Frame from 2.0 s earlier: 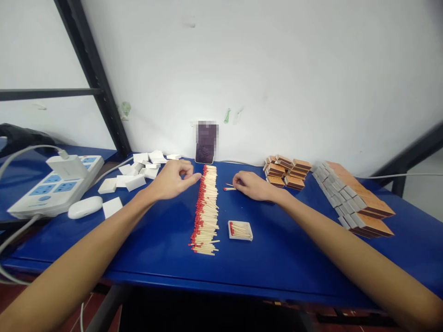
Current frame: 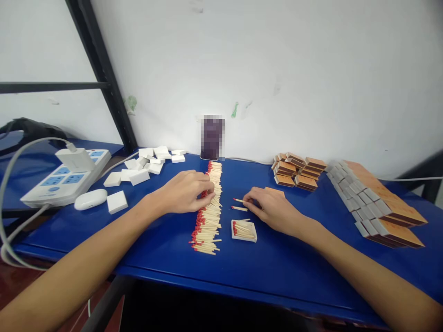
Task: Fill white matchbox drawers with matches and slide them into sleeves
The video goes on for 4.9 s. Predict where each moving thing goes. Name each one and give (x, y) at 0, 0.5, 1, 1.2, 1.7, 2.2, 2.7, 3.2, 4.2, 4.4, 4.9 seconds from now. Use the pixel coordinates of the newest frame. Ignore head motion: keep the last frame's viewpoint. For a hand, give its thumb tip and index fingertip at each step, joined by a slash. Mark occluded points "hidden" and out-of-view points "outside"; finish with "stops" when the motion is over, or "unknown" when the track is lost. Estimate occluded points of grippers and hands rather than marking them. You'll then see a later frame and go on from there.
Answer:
left hand: (214, 194)/(207, 197) (214, 193)/(208, 197) (215, 196)/(209, 201) (216, 196)/(208, 201) (216, 196)/(208, 201) (216, 196)/(207, 201) (217, 197)/(208, 200) (216, 197)/(208, 200) (198, 257)/(199, 261) (197, 250)/(197, 250) (200, 252)/(199, 252)
right hand: (246, 202)/(246, 207) (247, 215)/(246, 219) (246, 211)/(248, 216) (246, 210)/(239, 208) (246, 212)/(234, 208) (247, 210)/(234, 206) (246, 212)/(234, 209) (246, 211)/(234, 208) (247, 211)/(248, 213) stops

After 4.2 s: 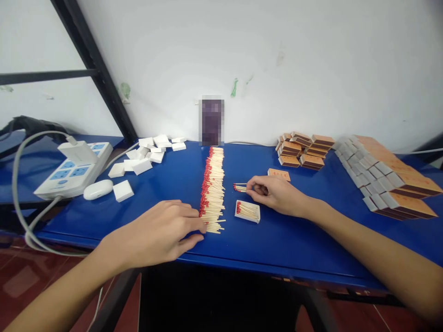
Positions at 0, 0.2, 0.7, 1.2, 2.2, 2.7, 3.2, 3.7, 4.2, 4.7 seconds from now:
few red-tipped matches: hidden hidden (211, 230) (215, 233) (225, 234) (229, 231) (247, 185) hidden hidden hidden
left hand: (202, 235)/(203, 239) (201, 229)/(201, 230) (204, 231)/(204, 232) (208, 233)/(207, 237) (213, 231)/(210, 235) (216, 225)/(212, 230) (238, 188)/(235, 189) (228, 166)/(227, 169) (226, 161)/(212, 168) (226, 162)/(203, 168)
right hand: (249, 192)/(250, 194) (248, 192)/(249, 194) (247, 194)/(249, 197) (247, 194)/(250, 197) (250, 188)/(249, 190) (251, 187)/(249, 188) (256, 180)/(250, 179) (247, 190)/(241, 185) (241, 185)/(240, 186) (243, 186)/(245, 189)

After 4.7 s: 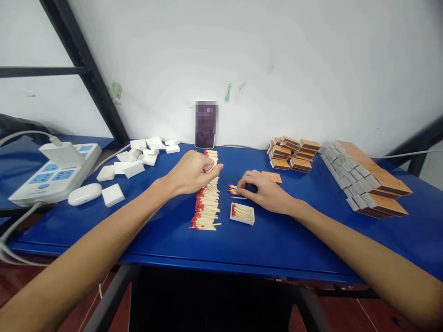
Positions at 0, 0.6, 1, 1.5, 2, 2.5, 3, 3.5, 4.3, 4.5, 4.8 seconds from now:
white matchbox drawer with matches: (242, 214) (242, 214) (242, 214) (242, 214) (242, 210) (239, 204) stops
small bunch of red-tipped matches: (235, 190) (236, 190) (240, 188) (241, 188) (240, 188) (240, 189) (240, 188) (236, 200) stops
left hand: (221, 166)/(198, 172) (225, 174)/(225, 179) (226, 182)/(236, 189) (235, 206)/(231, 197) (235, 216)/(231, 203) (233, 211)/(229, 198) (234, 210)/(230, 196) (235, 212)/(229, 199) stops
right hand: (237, 189)/(239, 192) (237, 193)/(232, 190) (241, 189)/(238, 191) (242, 188)/(237, 185) (244, 188)/(240, 192) (246, 189)/(241, 191) (248, 190)/(244, 192) (240, 205)/(239, 208) (238, 206)/(245, 210) (238, 202)/(243, 206) (239, 203)/(244, 209)

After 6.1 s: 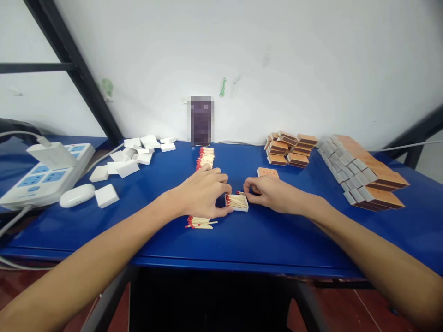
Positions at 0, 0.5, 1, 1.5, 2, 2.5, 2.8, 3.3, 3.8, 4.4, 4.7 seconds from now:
white matchbox drawer with matches: (237, 203) (235, 201) (237, 201) (237, 201) (236, 200) (233, 196) (234, 196) (235, 198) (229, 214) (222, 243) (221, 242)
orange matchbox sleeve: (268, 172) (268, 172) (268, 173) (264, 190) (261, 185) stops
few red-tipped matches: hidden hidden hidden hidden hidden hidden (202, 226) (210, 236) (221, 226) (233, 215) (234, 216)
left hand: (233, 210)/(226, 198) (233, 209)/(226, 196) (235, 209)/(226, 195) (234, 206)/(236, 200) (235, 208)/(238, 199) (232, 203)/(232, 194) (232, 201)/(235, 189) (232, 204)/(235, 195) (222, 222)/(230, 205) (212, 256)/(211, 244) (208, 254)/(204, 229)
right hand: (245, 196)/(249, 198) (238, 203)/(242, 206) (265, 178)/(258, 169) (265, 199)/(246, 185) (256, 191)/(243, 180) (234, 214)/(232, 217) (214, 230)/(213, 227) (224, 233)/(229, 238) (249, 224)/(249, 226) (244, 218)/(245, 218) (246, 218)/(248, 219)

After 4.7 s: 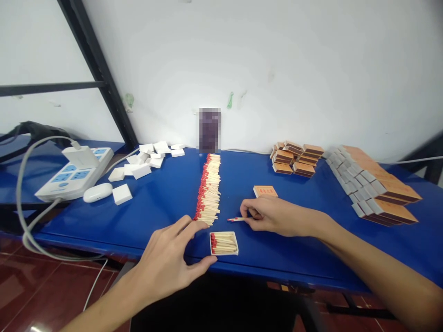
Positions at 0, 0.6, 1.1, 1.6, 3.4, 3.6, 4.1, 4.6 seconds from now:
white matchbox drawer with matches: (224, 243) (223, 241) (221, 238) (219, 235) stops
few red-tipped matches: (237, 219) (230, 239) (222, 237) hidden hidden hidden hidden hidden
left hand: (211, 253)/(208, 229) (213, 250)/(214, 231) (212, 247)/(212, 227) (210, 244)/(211, 224) (166, 297)/(177, 299) (159, 310)/(178, 306) outside/(165, 327) unknown
right hand: (249, 222)/(250, 223) (245, 247)/(244, 247) (231, 241)/(232, 244) (239, 228)/(246, 233) (235, 220)/(241, 227) (235, 218)/(241, 227) (235, 218)/(240, 227) (230, 247)/(220, 222)

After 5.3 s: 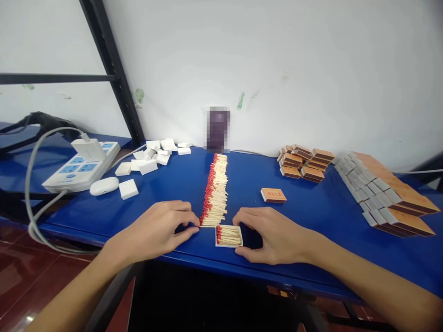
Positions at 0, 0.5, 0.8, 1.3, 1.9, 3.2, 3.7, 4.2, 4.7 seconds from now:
white matchbox drawer with matches: (229, 236) (231, 243) (231, 246) (234, 234) (236, 234) (232, 234) (231, 233) stops
orange matchbox sleeve: (273, 196) (273, 196) (273, 196) (273, 196) (273, 196) (273, 196) (273, 193) (253, 243) (251, 235)
red-tipped match: (208, 226) (211, 225) (213, 232) (219, 226) hidden hidden hidden hidden hidden
left hand: (198, 226)/(199, 228) (204, 226)/(209, 227) (207, 227)/(207, 231) (216, 225)/(211, 228) (231, 236)/(225, 241) (214, 244)/(220, 246) (202, 248)/(219, 266) (215, 240)/(222, 233) (213, 244)/(225, 241)
right hand: (238, 251)/(238, 234) (240, 257)/(238, 237) (243, 264)/(242, 242) (243, 252)/(247, 233) (240, 251)/(246, 232) (238, 251)/(219, 240) (276, 199)/(264, 187) (255, 263)/(264, 239) (254, 252)/(255, 233)

